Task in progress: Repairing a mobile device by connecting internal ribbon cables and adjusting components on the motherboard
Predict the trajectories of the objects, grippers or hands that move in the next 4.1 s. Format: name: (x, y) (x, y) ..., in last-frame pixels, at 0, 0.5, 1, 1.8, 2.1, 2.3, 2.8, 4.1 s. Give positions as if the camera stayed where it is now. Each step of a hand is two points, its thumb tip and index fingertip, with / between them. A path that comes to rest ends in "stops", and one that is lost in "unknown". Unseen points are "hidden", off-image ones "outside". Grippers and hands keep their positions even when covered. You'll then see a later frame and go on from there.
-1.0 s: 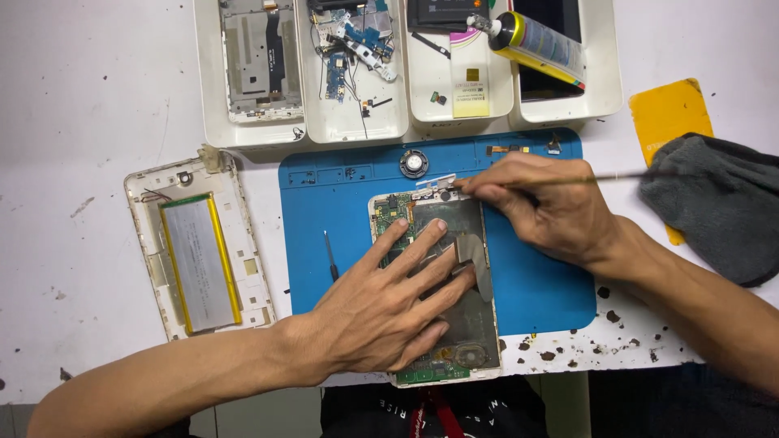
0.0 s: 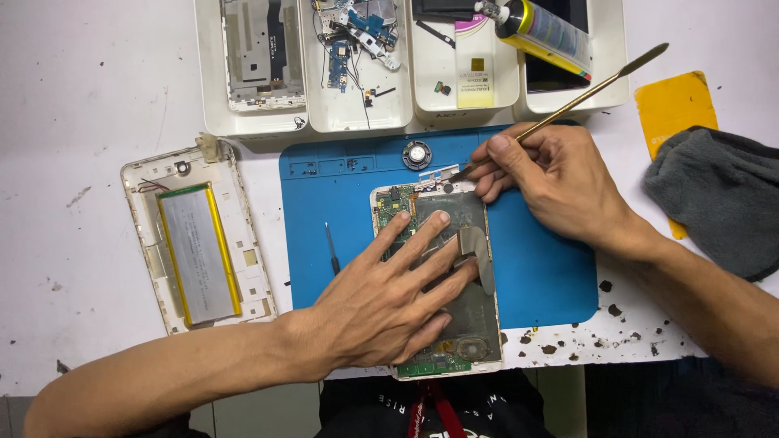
gold metal pry tool: (559, 113) (554, 116) (571, 220) (560, 238) (556, 244) (560, 229) (557, 230) (540, 264)
right hand: (489, 139)/(470, 160) (487, 151)/(469, 167) (486, 212)/(472, 206) (483, 221)/(469, 208) (484, 223)/(468, 207) (483, 220)/(466, 207) (482, 217)/(463, 205) (482, 232)/(461, 208)

